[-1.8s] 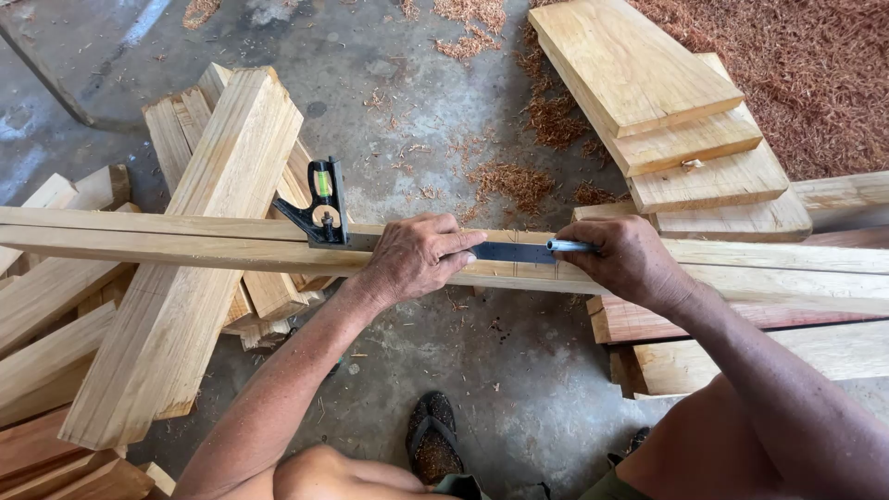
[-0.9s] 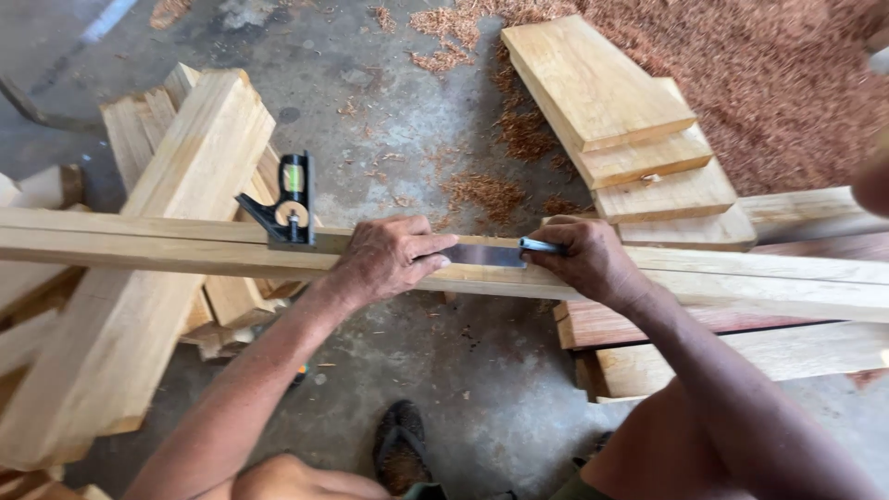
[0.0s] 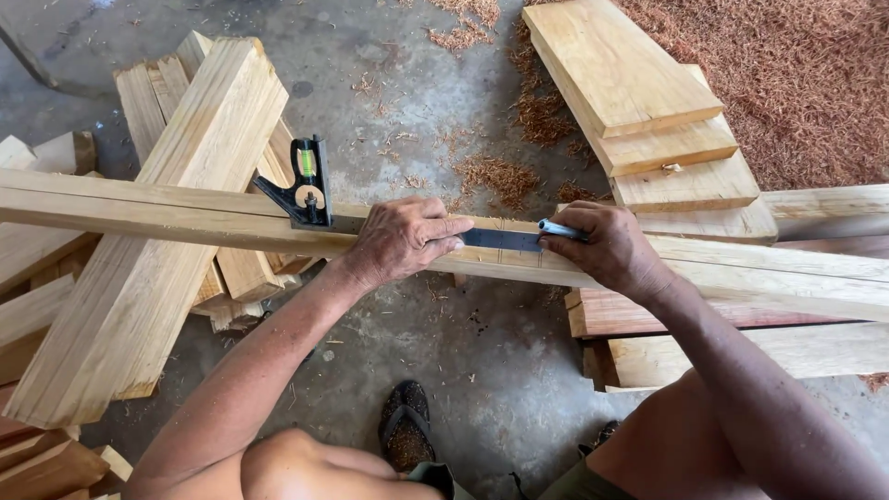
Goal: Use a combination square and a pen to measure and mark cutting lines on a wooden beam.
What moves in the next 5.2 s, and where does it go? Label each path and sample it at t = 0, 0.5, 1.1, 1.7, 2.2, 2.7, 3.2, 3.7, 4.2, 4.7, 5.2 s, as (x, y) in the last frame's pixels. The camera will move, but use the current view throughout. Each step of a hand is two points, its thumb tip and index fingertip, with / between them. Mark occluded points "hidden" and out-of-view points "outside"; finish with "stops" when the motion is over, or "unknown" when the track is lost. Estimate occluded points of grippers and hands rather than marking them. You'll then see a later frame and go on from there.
blue-gray pen: (560, 231) (561, 230) (563, 229) (570, 218) (632, 204) (626, 209) (624, 208) (620, 216) (618, 210) stops
right hand: (545, 242)/(553, 234) (546, 242)/(551, 232) (547, 241)/(551, 229) (548, 232)/(551, 221) (631, 182)/(584, 206) (606, 195)/(581, 213) (602, 196)/(580, 212) (597, 203)/(575, 217) (594, 196)/(575, 213) stops

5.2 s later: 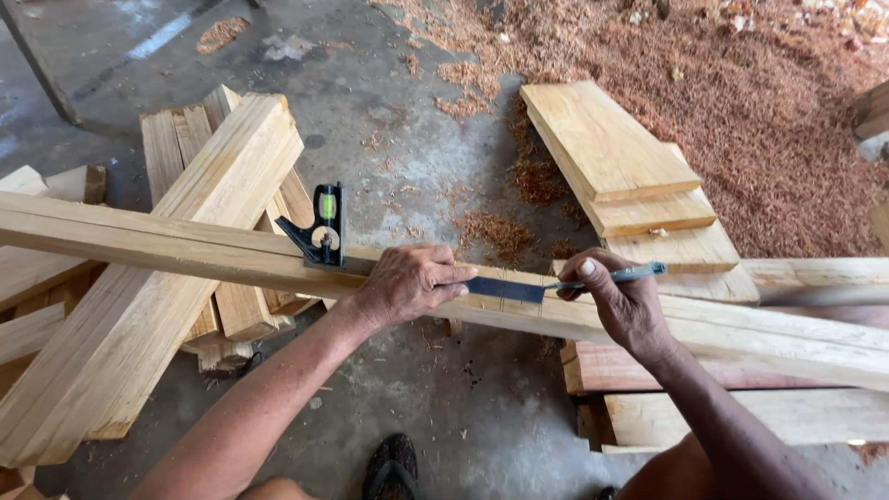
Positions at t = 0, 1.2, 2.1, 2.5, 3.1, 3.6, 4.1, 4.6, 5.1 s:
combination square with black head and steel blade: (351, 264) (334, 274) (530, 322) (529, 316) stops
blue-gray pen: (607, 278) (645, 295) (558, 397) (558, 389) (559, 388) (561, 388) (561, 389) (612, 380) (597, 306)
left hand: (464, 294)/(470, 278) (448, 231)/(454, 209) (498, 359)/(517, 277) (474, 369)/(524, 326) (476, 361)/(524, 324) stops
right hand: (586, 264)/(567, 276) (613, 271)/(587, 260) (541, 372)/(527, 348) (540, 363)/(531, 338) (544, 363)/(539, 336) (544, 363)/(538, 337) (545, 364)/(540, 336) (634, 359)/(588, 356) (568, 305)/(572, 293)

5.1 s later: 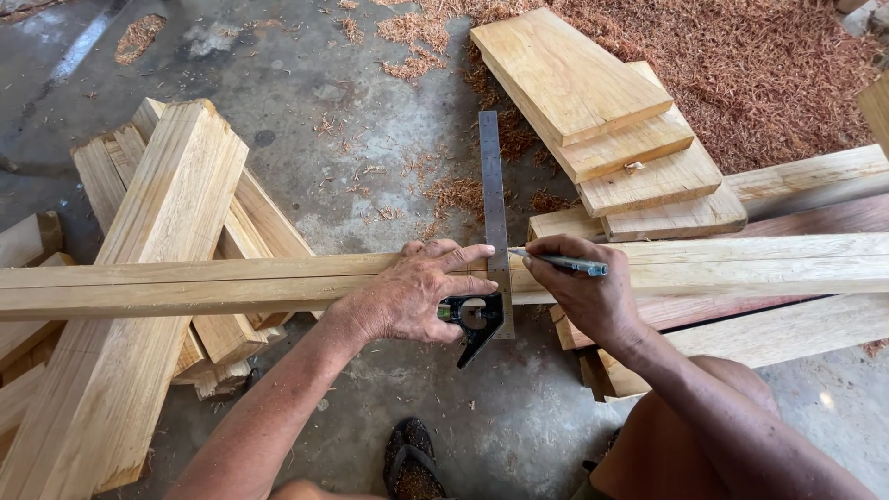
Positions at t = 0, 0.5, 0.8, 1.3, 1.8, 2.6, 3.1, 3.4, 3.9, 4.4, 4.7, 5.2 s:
blue-gray pen: (560, 261) (554, 269) (570, 313) (562, 298) (559, 277) (582, 267) (573, 273) (574, 256) (575, 251) (564, 250) (560, 255) (575, 303)
right hand: (530, 266)/(533, 252) (531, 270)/(526, 251) (546, 330)/(538, 314) (539, 302)/(527, 283) (534, 282)/(526, 262) (550, 266)/(552, 255) (539, 274)/(540, 261) (542, 262)/(543, 252) (542, 250)/(545, 242) (532, 253)/(535, 245) (528, 258)/(531, 246) (547, 318)/(542, 300)

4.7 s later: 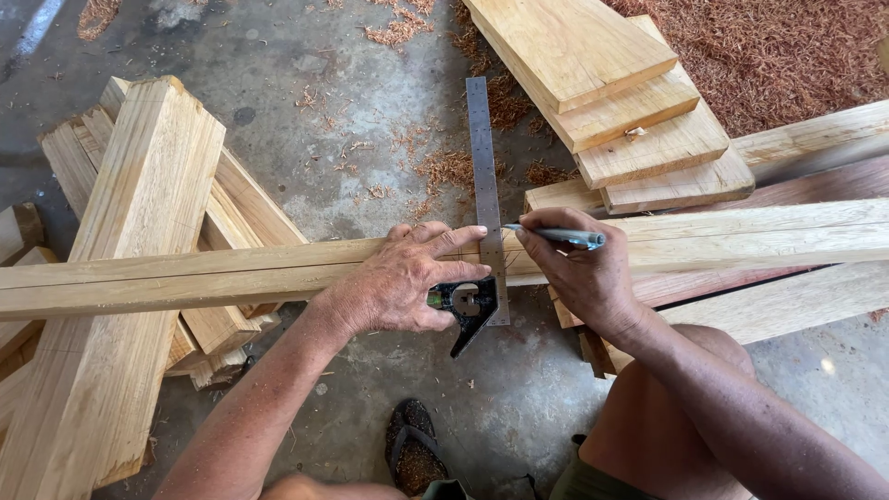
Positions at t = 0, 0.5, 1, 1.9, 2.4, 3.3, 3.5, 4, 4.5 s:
combination square with black head and steel blade: (492, 265) (494, 266) (494, 266) (498, 262) (442, 277) (455, 270) stops
blue-gray pen: (557, 235) (573, 285) (571, 290) (538, 297) (489, 311) (504, 310) stops
left hand: (445, 326)/(485, 276) (445, 326)/(487, 277) (447, 325)/(487, 277) (450, 322)/(488, 272) (398, 350)/(433, 290) (406, 335)/(442, 279) stops
right hand: (523, 239)/(526, 226) (543, 302)/(539, 283) (544, 309)/(536, 290) (517, 294)/(498, 293) (458, 317)/(447, 305) (471, 309)/(463, 291) stops

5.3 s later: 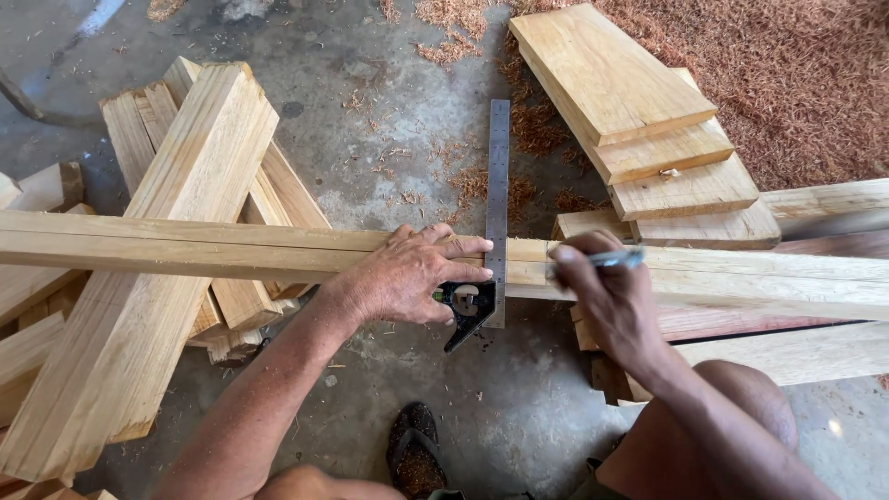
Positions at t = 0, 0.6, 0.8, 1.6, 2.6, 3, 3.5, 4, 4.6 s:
combination square with black head and steel blade: (495, 271) (496, 268) (498, 268) (497, 269) (495, 269) (464, 248) stops
blue-gray pen: (597, 261) (552, 260) (565, 297) (563, 249) (589, 273) (569, 272) (566, 272) (555, 279) (574, 251)
left hand: (441, 322)/(486, 281) (443, 319)/(488, 278) (443, 319)/(489, 276) (445, 321)/(489, 279) (445, 322)/(482, 277) (421, 282)/(445, 243) (425, 278)/(442, 238) (426, 284)/(442, 241) (425, 286)/(444, 242)
right hand: (564, 251)/(556, 261) (529, 263)/(528, 243) (537, 303)/(530, 284) (537, 252)/(537, 235) (557, 279)/(557, 263) (535, 272)/(542, 262) (533, 272)/(538, 261) (523, 277)/(530, 267) (538, 253)/(546, 245)

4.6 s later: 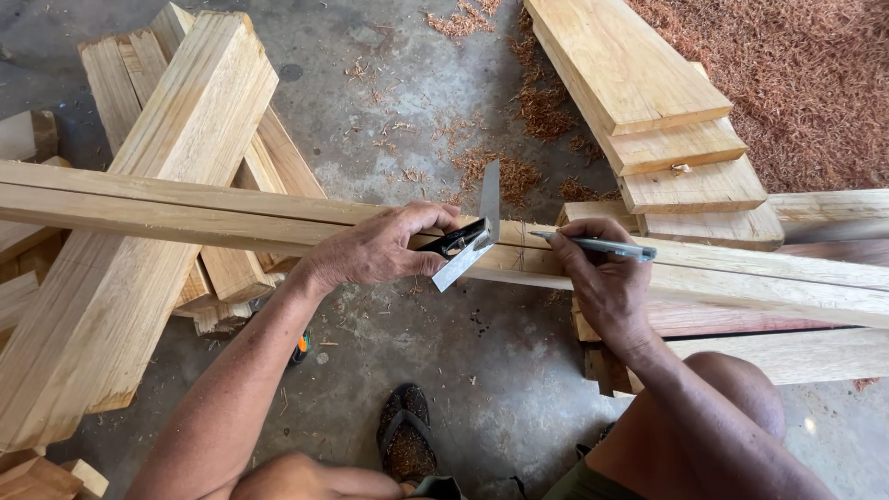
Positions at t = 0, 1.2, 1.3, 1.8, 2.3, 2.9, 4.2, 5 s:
combination square with black head and steel blade: (482, 233) (481, 236) (482, 233) (472, 216) stops
blue-gray pen: (594, 244) (621, 241) (648, 240) (683, 261) (602, 239) (585, 230) (606, 242) (587, 239)
left hand: (441, 270)/(458, 225) (442, 274)/(459, 230) (440, 269)/(459, 228) (440, 254)/(453, 223) (445, 247)/(454, 222) (439, 260)/(455, 220) stops
right hand: (557, 244)/(565, 236) (585, 233)/(591, 224) (608, 232)/(619, 219) (639, 258)/(647, 242) (563, 238)/(571, 230) (551, 231)/(558, 224) (568, 233)/(573, 223) (553, 240)/(557, 230)

